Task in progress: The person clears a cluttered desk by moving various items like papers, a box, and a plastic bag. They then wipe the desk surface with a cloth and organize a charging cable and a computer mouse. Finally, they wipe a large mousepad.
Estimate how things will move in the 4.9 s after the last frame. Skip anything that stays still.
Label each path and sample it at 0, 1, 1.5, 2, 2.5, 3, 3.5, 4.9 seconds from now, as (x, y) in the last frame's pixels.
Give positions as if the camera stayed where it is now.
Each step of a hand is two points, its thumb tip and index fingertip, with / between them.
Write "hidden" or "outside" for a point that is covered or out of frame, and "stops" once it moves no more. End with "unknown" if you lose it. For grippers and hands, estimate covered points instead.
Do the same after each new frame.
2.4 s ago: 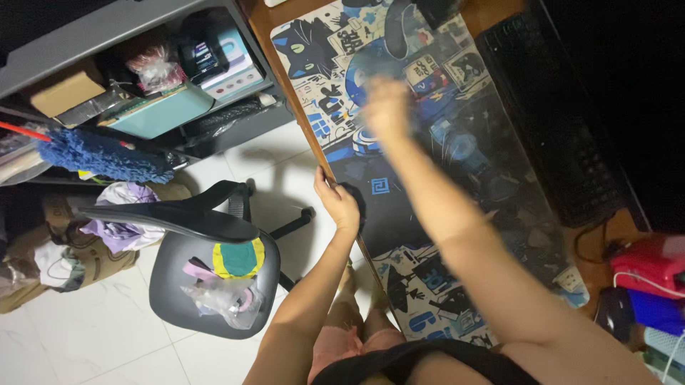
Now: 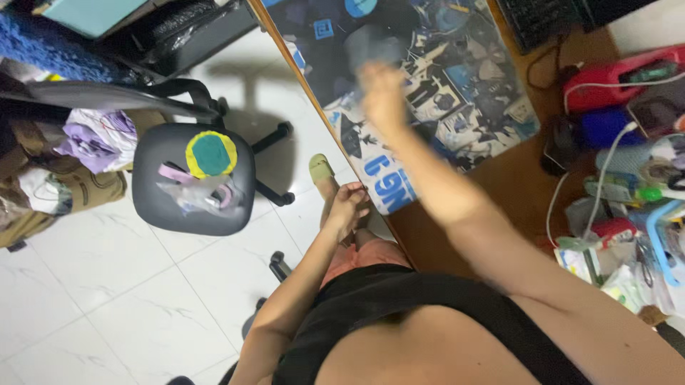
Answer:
large printed mousepad with gray underside: (401, 70) (400, 89) (395, 80) (392, 69) (383, 62) (375, 62) stops
gray-blue cleaning cloth: (374, 53) (421, 199) (515, 145) (393, 181) (458, 44) (473, 49) (467, 51) (478, 60)
left hand: (359, 193)/(358, 186) (384, 213)/(375, 196) (384, 160)/(366, 142) (341, 115)/(346, 107) (340, 129)/(334, 104) (341, 126)/(336, 99) (416, 139)/(421, 108) (390, 154)/(398, 128)
right hand: (371, 93)/(368, 74) (440, 201)/(431, 181) (526, 158)/(538, 133) (393, 191)/(384, 184) (436, 70)/(433, 61) (480, 53)/(477, 28) (473, 57)/(472, 34) (482, 70)/(479, 47)

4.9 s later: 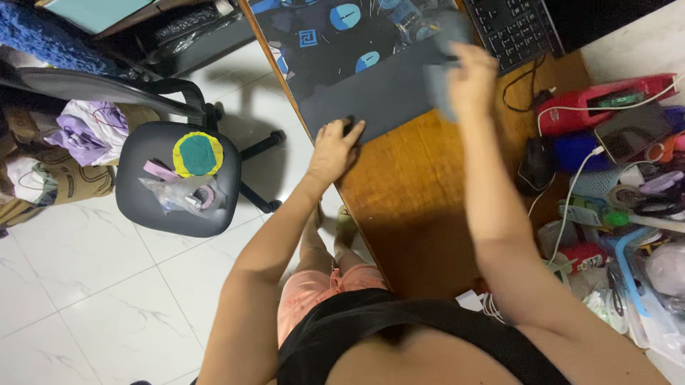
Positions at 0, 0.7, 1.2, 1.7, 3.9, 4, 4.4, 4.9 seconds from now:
large printed mousepad with gray underside: (364, 66) (376, 79) (378, 76) (390, 65) outside outside (331, 1) (330, 9)
gray-blue cleaning cloth: (445, 62) (446, 98) (391, 153) (333, 161) (293, 40) (305, 31) outside outside
left hand: (354, 147)/(363, 122) (322, 119)/(324, 97) (345, 152)/(344, 114) (327, 104)/(323, 84) (279, 57)/(273, 50) (276, 58)/(273, 49) (278, 60)/(272, 47) (283, 63)/(262, 49)
right hand: (448, 72)/(446, 49) (444, 102)/(435, 98) (403, 157)/(401, 138) (336, 165)/(331, 167) (306, 60)/(294, 55) (321, 51)/(310, 47) (350, 11)/(340, 5) outside

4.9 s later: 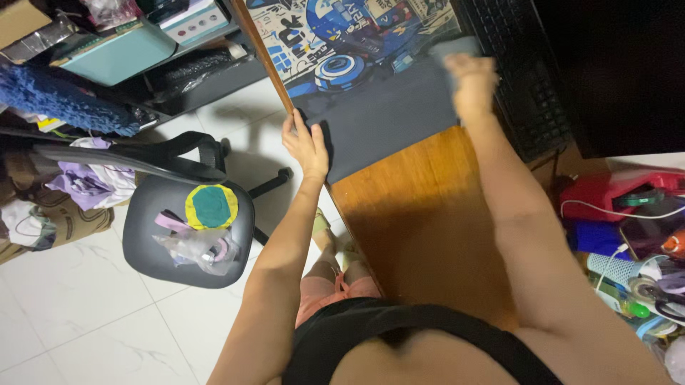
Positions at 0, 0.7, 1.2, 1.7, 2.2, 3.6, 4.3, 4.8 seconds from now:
large printed mousepad with gray underside: (364, 77) (364, 76) (370, 50) (361, 29) (358, 25) (347, 23) (369, 33) (370, 21)
gray-blue cleaning cloth: (456, 59) (467, 67) (479, 133) (365, 50) (311, 60) (317, 72) (477, 76) (447, 142)
left hand: (316, 127)/(295, 113) (334, 128)/(322, 109) (351, 150)/(350, 121) (303, 63)/(288, 59) (290, 70)/(275, 59) (286, 77)/(278, 61) (333, 141)/(326, 100) (319, 108)/(325, 90)
right hand: (449, 54)/(440, 59) (462, 83)/(459, 66) (487, 130)/(492, 105) (382, 76)/(367, 47) (324, 82)/(308, 72) (331, 90)/(322, 84) (484, 82)/(488, 56) (434, 112)/(446, 100)

